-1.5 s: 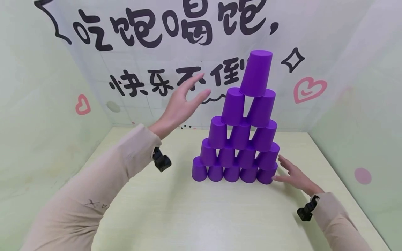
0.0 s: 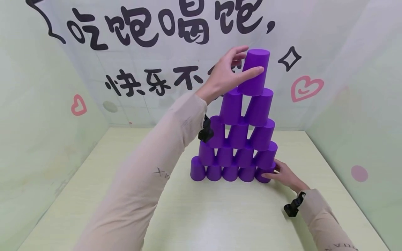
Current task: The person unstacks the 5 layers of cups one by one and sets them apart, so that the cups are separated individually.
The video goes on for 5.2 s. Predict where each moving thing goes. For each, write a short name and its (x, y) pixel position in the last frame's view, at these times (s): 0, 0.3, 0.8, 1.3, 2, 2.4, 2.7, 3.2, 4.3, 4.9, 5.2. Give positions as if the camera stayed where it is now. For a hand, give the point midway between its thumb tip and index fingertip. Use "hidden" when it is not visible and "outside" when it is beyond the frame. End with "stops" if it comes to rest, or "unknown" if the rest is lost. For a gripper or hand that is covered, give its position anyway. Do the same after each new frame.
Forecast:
purple cup: (254, 72) (254, 72) (255, 73) (248, 65) (178, 60) (143, 70) (127, 94) (112, 113) (109, 144) (114, 148) (116, 148)
left hand: (255, 56) (258, 58) (261, 61) (252, 53) (181, 47) (147, 60) (130, 85) (113, 107) (107, 142) (113, 147) (114, 149)

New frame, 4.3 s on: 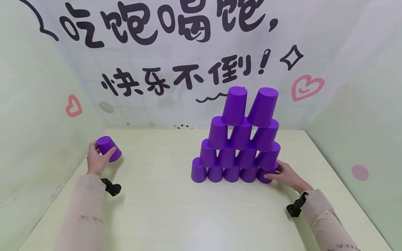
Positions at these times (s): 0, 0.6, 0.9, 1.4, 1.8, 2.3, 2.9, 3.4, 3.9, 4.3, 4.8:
purple cup: (109, 149) (115, 152) (117, 152) (122, 148) (122, 152) stops
left hand: (104, 143) (110, 149) (112, 151) (115, 149) (112, 148) (101, 125) (140, 110) (190, 104) (225, 96) (238, 95) (240, 100)

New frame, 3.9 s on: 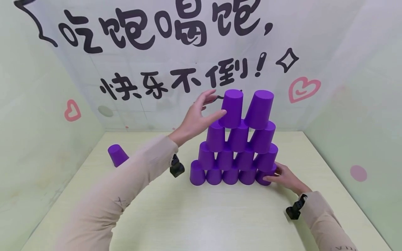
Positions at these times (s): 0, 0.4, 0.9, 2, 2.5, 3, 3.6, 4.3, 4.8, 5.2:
purple cup: (232, 108) (232, 108) (233, 109) (215, 96) (178, 109) (150, 129) (135, 144) (133, 154) stops
left hand: (221, 99) (234, 98) (236, 103) (218, 88) (178, 101) (151, 123) (135, 140) (130, 151) stops

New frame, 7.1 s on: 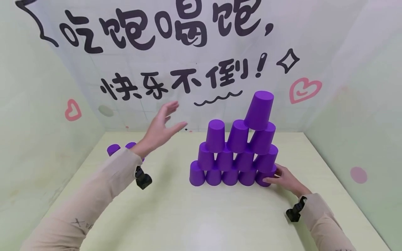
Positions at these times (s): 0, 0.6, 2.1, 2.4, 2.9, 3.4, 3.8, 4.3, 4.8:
purple cup: (259, 110) (259, 110) (255, 99) (238, 90) (189, 109) (161, 138) (153, 150) (152, 153) (150, 153)
left hand: (181, 111) (241, 110) (264, 88) (246, 79) (193, 100) (162, 131) (153, 144) (151, 148) (149, 149)

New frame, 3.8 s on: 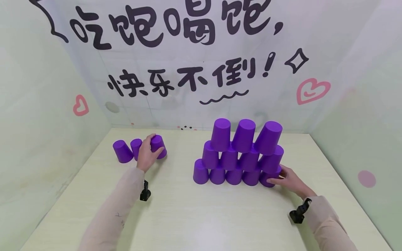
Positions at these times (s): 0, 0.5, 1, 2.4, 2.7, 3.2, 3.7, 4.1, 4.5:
purple cup: (220, 135) (220, 135) (220, 135) (220, 135) (220, 135) (222, 133) (200, 121) (178, 132) (175, 147)
left hand: (159, 141) (156, 145) (154, 145) (217, 121) (227, 126) (226, 124) (203, 113) (180, 125) (177, 142)

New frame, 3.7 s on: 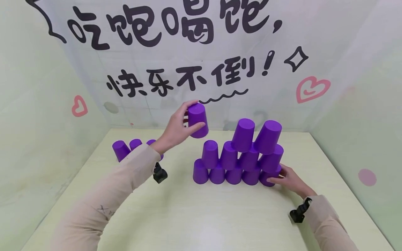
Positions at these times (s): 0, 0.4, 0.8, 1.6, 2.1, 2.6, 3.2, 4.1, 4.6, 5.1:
purple cup: (198, 121) (177, 132) (174, 147) (171, 150) (171, 149) stops
left hand: (202, 112) (179, 125) (176, 142) (172, 146) (171, 145) (172, 143) (193, 128) (251, 124) (251, 127) (249, 122)

